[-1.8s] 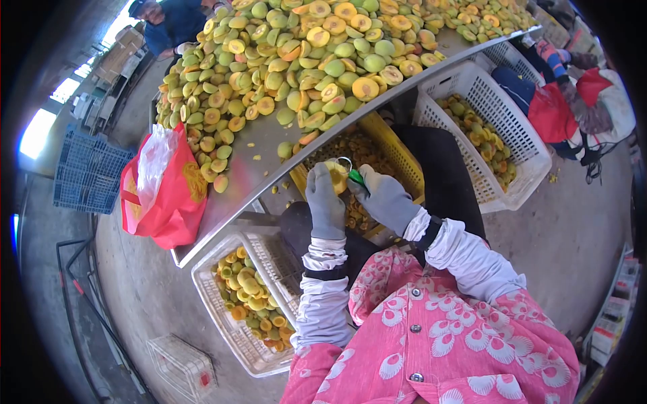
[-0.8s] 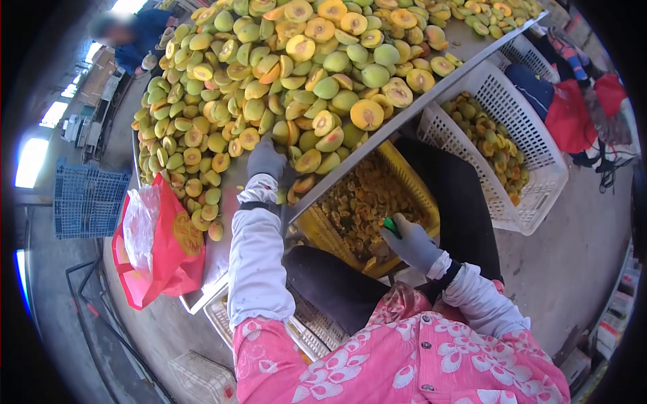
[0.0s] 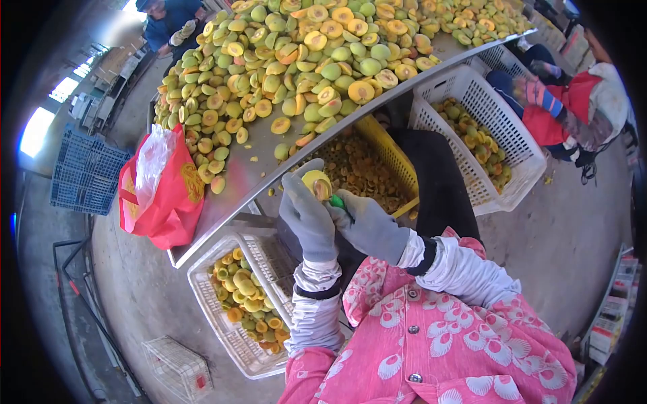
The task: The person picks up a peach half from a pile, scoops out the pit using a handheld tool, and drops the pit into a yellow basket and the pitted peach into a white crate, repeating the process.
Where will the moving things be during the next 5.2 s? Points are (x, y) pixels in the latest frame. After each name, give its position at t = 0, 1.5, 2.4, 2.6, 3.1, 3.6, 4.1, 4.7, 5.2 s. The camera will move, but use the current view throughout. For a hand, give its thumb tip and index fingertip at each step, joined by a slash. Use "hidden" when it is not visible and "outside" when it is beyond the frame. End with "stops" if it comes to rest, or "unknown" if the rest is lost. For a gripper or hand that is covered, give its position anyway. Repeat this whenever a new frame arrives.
green-handled pitting tool: (336, 201) (364, 192) (360, 185) (338, 188) (349, 197) (342, 202) (339, 213) (348, 194) (373, 201)
peach half: (316, 185) (295, 229) hidden hidden hidden hidden hidden hidden hidden
peach half: (281, 125) (281, 125) (276, 132) (309, 161) (326, 185) (326, 189) (337, 198) (329, 197) (228, 239)
left hand: (285, 174)/(316, 163) (283, 221)/(287, 220) (278, 127)/(275, 125) (301, 156)/(307, 150) (297, 173)/(330, 159) (300, 176)/(325, 168) (319, 177)/(346, 185) (312, 184)/(322, 180) (241, 229)/(234, 221)
right hand: (325, 208)/(328, 206) (359, 200)/(367, 195) (353, 189)/(361, 192) (333, 194)/(342, 192) (340, 205)/(351, 200) (332, 210)/(339, 204) (337, 211)/(351, 246) (346, 204)/(355, 196) (370, 203)/(378, 198)

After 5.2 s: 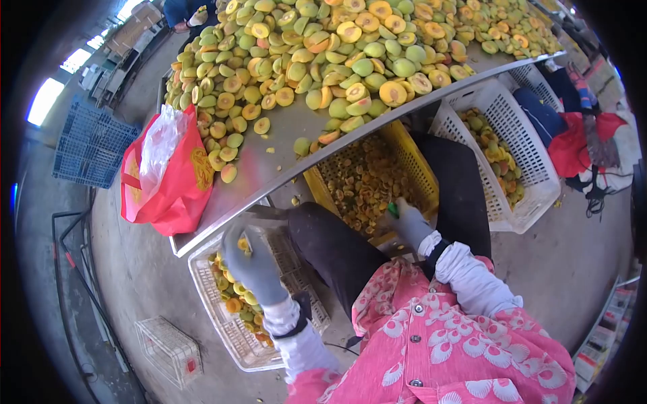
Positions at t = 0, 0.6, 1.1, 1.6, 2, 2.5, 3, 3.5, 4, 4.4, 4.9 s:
green-handled pitting tool: (392, 209) (379, 186) (358, 209) (357, 228) (353, 221) (352, 221) (360, 216) (380, 212) (396, 188) (353, 173) (352, 212)
peach half: (301, 146) (298, 132) (338, 198) (345, 219) (346, 210) (351, 207) (360, 205) (244, 246) hidden hidden hidden
peach half: (262, 125) (262, 125) (262, 125) (262, 125) (262, 125) (262, 125) (262, 125) (262, 125) (263, 123) (316, 141) (337, 199)
left hand: (255, 230)/(248, 221) (288, 129)/(303, 122) (309, 187)/(342, 175) (313, 214)/(347, 188) (318, 196)/(351, 188) (326, 183)/(364, 192) (342, 183)/(377, 196) (256, 230)/(250, 229) (263, 121)/(253, 122) (315, 134)/(325, 129) (305, 191)/(341, 179)
right hand: (390, 211)/(397, 207) (375, 191)/(378, 194) (349, 216)/(357, 214) (347, 236)/(345, 234) (347, 228)/(346, 250) (351, 217)/(353, 252) (363, 215)/(374, 249) (381, 202)/(386, 227) (394, 180)/(392, 206) (345, 178)/(349, 188) (337, 220)/(339, 210)

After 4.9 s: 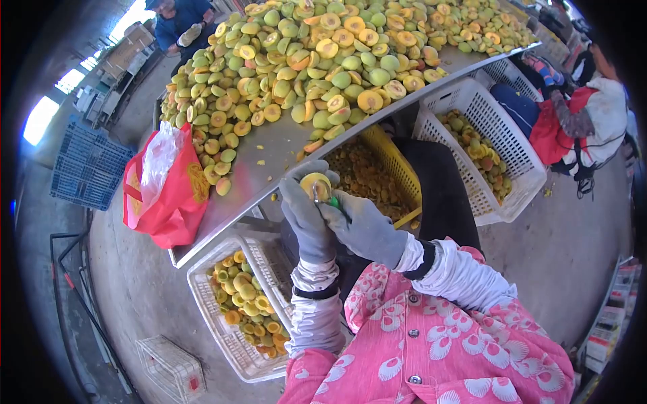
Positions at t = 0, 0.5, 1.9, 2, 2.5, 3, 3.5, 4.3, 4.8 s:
green-handled pitting tool: (333, 202) (330, 208) (381, 200) (384, 196) (347, 178) (342, 208) (337, 222) (333, 216) (335, 210)
peach half: (315, 187) (330, 196) hidden hidden hidden hidden hidden hidden hidden
peach half: (299, 113) (299, 113) (299, 113) (298, 109) (321, 152) (325, 198) (320, 214) (330, 201) (337, 197)
left hand: (287, 180)/(320, 172) (313, 178)/(335, 184) (297, 130)/(286, 113) (306, 120)/(294, 105) (309, 149)/(325, 144) (284, 183)/(324, 175) (300, 178)/(331, 193) (308, 190)/(334, 186) (320, 189)/(350, 191)
right hand: (319, 208)/(322, 203) (329, 208)/(339, 247) (376, 202)/(382, 200) (378, 198)/(385, 199) (343, 185)/(347, 190) (335, 217)/(344, 198) (330, 228)/(338, 218) (331, 219)/(345, 244) (341, 207)/(354, 232)

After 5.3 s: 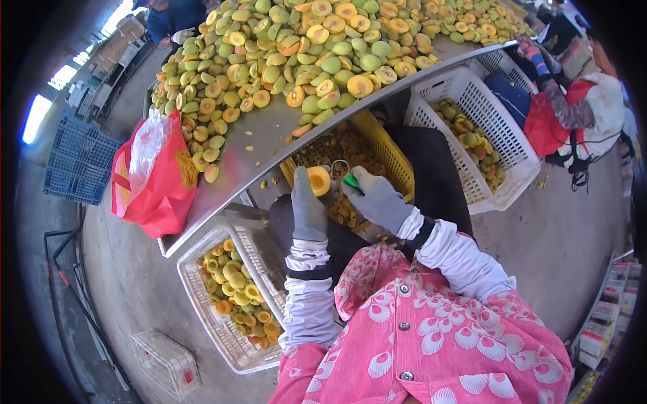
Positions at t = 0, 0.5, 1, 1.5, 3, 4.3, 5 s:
green-handled pitting tool: (350, 180) (362, 181) (367, 189) (351, 158) (321, 199) (324, 164) (311, 215)
peach half: (317, 181) (281, 230) hidden hidden hidden hidden hidden
peach half: (261, 98) (261, 98) (261, 98) (275, 106) (318, 183) hidden hidden
peach half: hidden hidden hidden hidden hidden (292, 149) (290, 203)
peach pit: hidden hidden hidden hidden hidden (294, 151) (293, 205)
left hand: (297, 169)/(325, 171) (270, 229)/(272, 222) (259, 111)/(249, 111) (279, 102)/(277, 103) (294, 159)/(332, 183) (309, 158)/(295, 128) (255, 198)/(281, 182)
right hand: (346, 184)/(355, 180) (357, 185)/(366, 183) (360, 193)/(366, 193) (347, 163)/(354, 162) (323, 193)/(335, 226) (311, 169)/(322, 174) (304, 224)/(307, 207)

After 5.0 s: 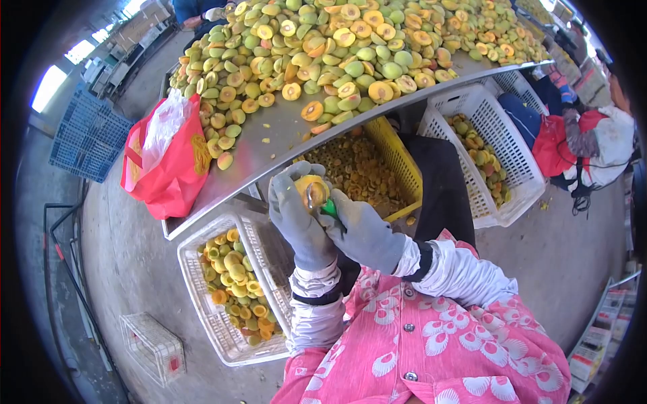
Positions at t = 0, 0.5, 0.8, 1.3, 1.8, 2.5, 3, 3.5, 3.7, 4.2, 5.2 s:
green-handled pitting tool: (328, 207) (331, 216) (333, 213) (338, 202) (373, 182) (388, 180) (343, 165) (338, 193) (339, 199) (341, 198) (353, 186)
peach half: (311, 192) (323, 198) (334, 196) (319, 187) (320, 205) hidden hidden hidden hidden hidden hidden
peach half: (311, 110) (311, 110) (311, 110) (311, 110) (311, 110) (311, 118) (323, 158) (322, 179) (325, 182) stops
peach pit: (314, 194) (320, 194) (323, 193) (328, 193) (358, 182) hidden hidden hidden hidden hidden hidden
peach pit: hidden hidden hidden hidden hidden hidden (329, 152) (328, 179) hidden hidden (343, 177)
left hand: (278, 183)/(304, 170) (314, 174)/(331, 183) (325, 169)/(341, 180) (297, 168)/(320, 170) (308, 193)/(310, 186) (316, 111)/(304, 106) (334, 140)/(330, 134) (295, 163)/(323, 158) (305, 166)/(324, 165) (313, 171)/(327, 174) (321, 173)/(331, 173)
right hand: (321, 215)/(325, 199) (318, 221)/(332, 247) (327, 215)/(338, 243) (328, 211)/(334, 233) (367, 186)/(376, 185) (380, 182)/(383, 190) (336, 170)/(341, 168) (329, 200)/(337, 190) (328, 207)/(337, 224) (331, 207)/(351, 228) (349, 198)/(356, 190)

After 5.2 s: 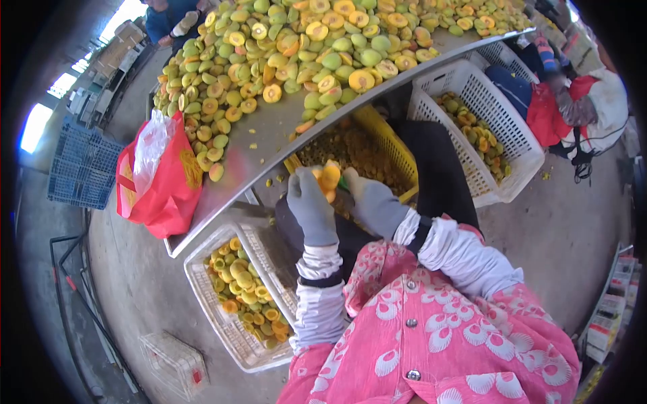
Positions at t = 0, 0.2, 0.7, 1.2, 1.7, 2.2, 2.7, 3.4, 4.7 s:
green-handled pitting tool: (343, 182) (372, 173) (376, 185) (348, 145) (336, 176) (327, 198) (331, 194) (345, 180) (328, 155)
peach half: (319, 183) (304, 209) hidden hidden hidden hidden hidden hidden hidden
peach half: (272, 93) (272, 93) (272, 93) (296, 101) (317, 158) (311, 175) (326, 181) (321, 179) hidden
peach half: (248, 105) (248, 105) (248, 105) (248, 105) (248, 105) (248, 105) (248, 105) (248, 105) (292, 124)
peach pit: (331, 174) (351, 183) hidden hidden hidden hidden hidden hidden hidden
left hand: (306, 174)/(317, 172) (286, 205)/(292, 200) (267, 109)/(258, 99) (297, 95)/(295, 96) (298, 142)/(314, 129) (277, 159)/(314, 151) (307, 159)/(330, 162) (298, 164)/(315, 162) (296, 116)/(298, 110)
right hand: (340, 194)/(346, 185) (374, 183)/(377, 178) (368, 188)/(374, 190) (344, 149)/(348, 153) (326, 184)/(335, 177) (318, 208)/(328, 219) (327, 205)/(347, 223) (339, 190)/(345, 181) (322, 159)/(330, 161)

